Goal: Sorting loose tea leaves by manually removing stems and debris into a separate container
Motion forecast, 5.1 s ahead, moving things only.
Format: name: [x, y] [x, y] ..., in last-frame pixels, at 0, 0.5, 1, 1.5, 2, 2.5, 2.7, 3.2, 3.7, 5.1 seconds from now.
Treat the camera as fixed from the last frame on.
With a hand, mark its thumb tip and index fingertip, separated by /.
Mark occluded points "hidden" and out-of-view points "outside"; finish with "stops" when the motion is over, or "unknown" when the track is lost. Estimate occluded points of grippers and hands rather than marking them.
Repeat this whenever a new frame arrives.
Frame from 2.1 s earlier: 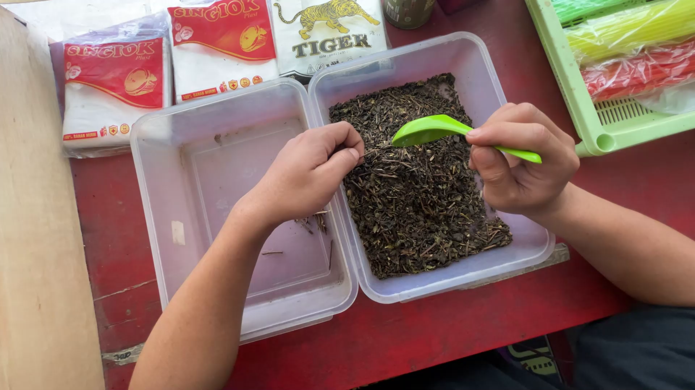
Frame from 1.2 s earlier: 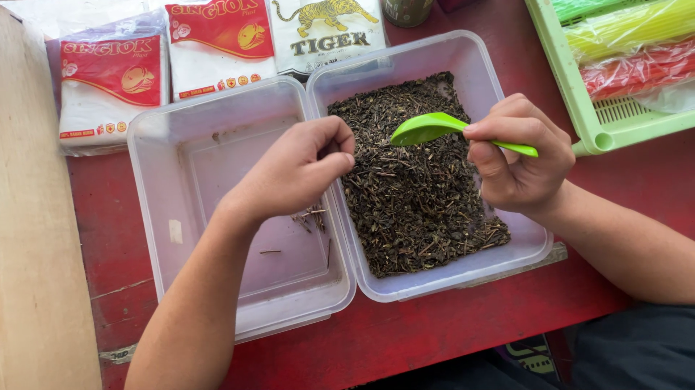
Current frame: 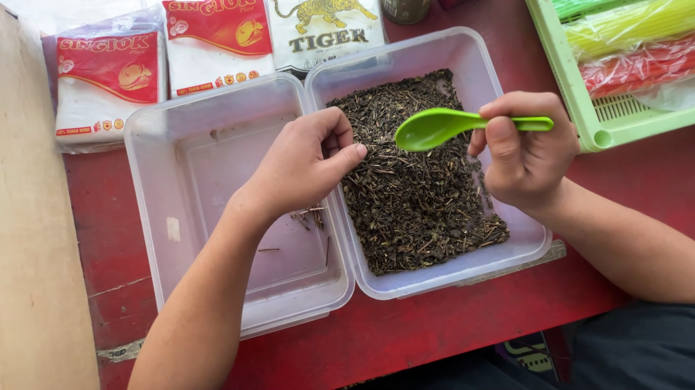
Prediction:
green plastic spoon: [452, 122] [435, 141] [423, 151] [428, 140] [420, 152] [428, 137] [428, 137] [420, 140] [433, 128] [434, 119]
thin brown tea stem: hidden hidden hidden hidden hidden [387, 163] [385, 163] [378, 162] [369, 154] [366, 144]
left hand: [361, 151]/[340, 155] [375, 177]/[352, 161] [373, 178]/[357, 162] [380, 169]/[357, 163] [381, 174]/[356, 162] [372, 148]/[356, 158] [376, 161]/[360, 163] [374, 169]/[366, 171] [361, 155]/[371, 160] [357, 150]/[363, 161]
right hand: [498, 117]/[491, 111] [457, 145]/[465, 133] [438, 156]/[441, 152] [448, 130]/[450, 131] [437, 151]/[436, 150] [454, 121]/[448, 118] [454, 120]/[449, 115] [449, 129]/[442, 127] [469, 121]/[463, 119] [476, 121]/[473, 112]

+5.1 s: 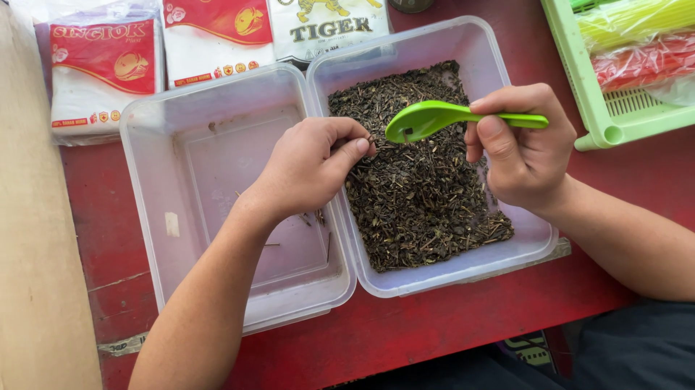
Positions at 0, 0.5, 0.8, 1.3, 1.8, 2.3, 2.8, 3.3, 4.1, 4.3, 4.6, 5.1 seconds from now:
left hand: [362, 145]/[368, 156] [362, 139]/[351, 163] [367, 145]/[360, 161] [369, 159]/[363, 162] [363, 158]/[362, 162] [364, 163]/[359, 165] [366, 160]/[357, 165] [366, 156]/[354, 162] [365, 153]/[374, 158] [367, 153]/[374, 155] [367, 152]/[368, 160] [365, 162]/[367, 161]
right hand: [486, 117]/[484, 108] [484, 119]/[479, 110] [474, 123]/[469, 118] [473, 135]/[464, 129] stops

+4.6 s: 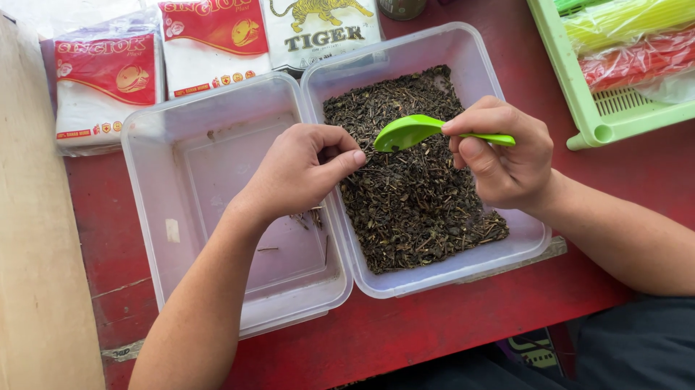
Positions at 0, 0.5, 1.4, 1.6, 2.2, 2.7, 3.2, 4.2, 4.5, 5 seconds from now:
thin brown tea stem: hidden hidden [369, 155] hidden hidden hidden hidden hidden [316, 146] hidden
left hand: [360, 155]/[362, 164] [358, 165]/[361, 164] [355, 164]/[359, 166] [356, 152]/[361, 164] [354, 147]/[353, 159] [352, 148]/[348, 160] [351, 154]/[350, 158] [318, 143]/[314, 163] [310, 145]/[305, 162] [295, 187]/[281, 204]
right hand: [464, 137]/[448, 128] [463, 138]/[449, 130] [459, 141]/[447, 133] [458, 140]/[447, 133] [457, 136]/[444, 129] [460, 146]/[451, 136] [460, 150]/[451, 147] [454, 147]/[442, 143] [455, 146]/[443, 142] [462, 139]/[450, 136]

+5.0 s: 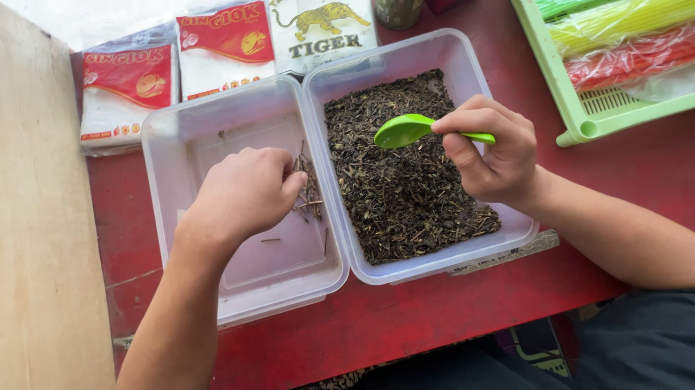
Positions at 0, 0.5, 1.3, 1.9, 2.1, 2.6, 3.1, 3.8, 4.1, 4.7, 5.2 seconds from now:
left hand: [295, 179]/[282, 195] [362, 136]/[359, 144] [347, 167]/[358, 156] [354, 163]/[367, 160] [355, 161]/[364, 157] [363, 151]/[364, 152] [361, 141]/[362, 152] [358, 157]/[360, 155] stops
right hand: [445, 129]/[436, 127] [454, 121]/[435, 113] [446, 126]/[432, 121] [446, 126]/[433, 119] [444, 126]/[432, 119] [446, 128]/[432, 122] [447, 130]/[435, 123] [447, 135]/[436, 127] [446, 134]/[436, 130] [446, 135]/[437, 132] [452, 112]/[437, 117]

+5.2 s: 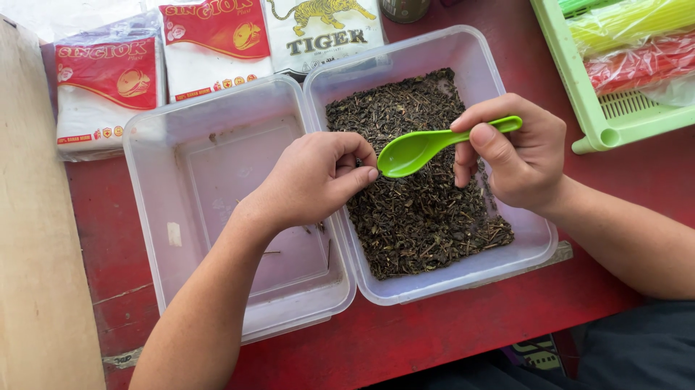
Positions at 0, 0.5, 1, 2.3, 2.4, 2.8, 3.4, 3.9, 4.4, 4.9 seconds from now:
green plastic spoon: [432, 143] [431, 145] [431, 144] [432, 139] [433, 139] [433, 136] [432, 136] [432, 137] [434, 128] [435, 127]
left hand: [370, 172]/[374, 171] [371, 176]/[374, 175] [369, 176]/[370, 175] [359, 170]/[357, 177] [352, 169]/[350, 174] [352, 146]/[337, 166] [373, 160]/[353, 170] [348, 149]/[339, 165] [296, 190]/[285, 209] [363, 172]/[363, 160]
right hand: [475, 126]/[456, 129] [476, 129]/[457, 134] [478, 125]/[459, 132] [480, 130]/[468, 129] [479, 130]/[468, 128] [479, 131]/[469, 126] [479, 129]/[468, 127] [477, 132]/[467, 129] [480, 144]/[459, 131] [476, 139]/[461, 130]

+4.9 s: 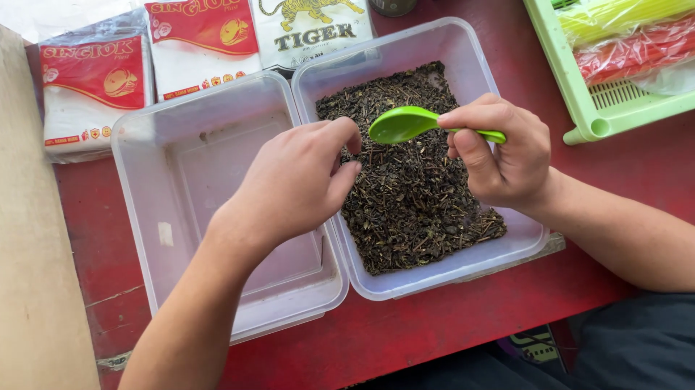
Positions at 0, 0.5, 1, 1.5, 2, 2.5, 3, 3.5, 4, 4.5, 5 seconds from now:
left hand: [351, 166]/[350, 154] [362, 163]/[348, 163] [374, 165]/[351, 161] [371, 161]/[353, 160] [375, 154]/[353, 155] [369, 149]/[365, 153] [357, 153]/[359, 159] [364, 160]/[352, 164] [354, 159]/[356, 166] [351, 165]/[350, 167] [352, 176]/[347, 170]
right hand: [461, 130]/[446, 122] [449, 133]/[437, 124] [456, 125]/[443, 121] [451, 130]/[438, 126] [458, 124]/[444, 121] [456, 138]/[442, 129] [472, 133]/[457, 122] [459, 146]/[447, 132] [466, 135]/[455, 117] [439, 141]/[443, 131] [446, 137]/[435, 125]

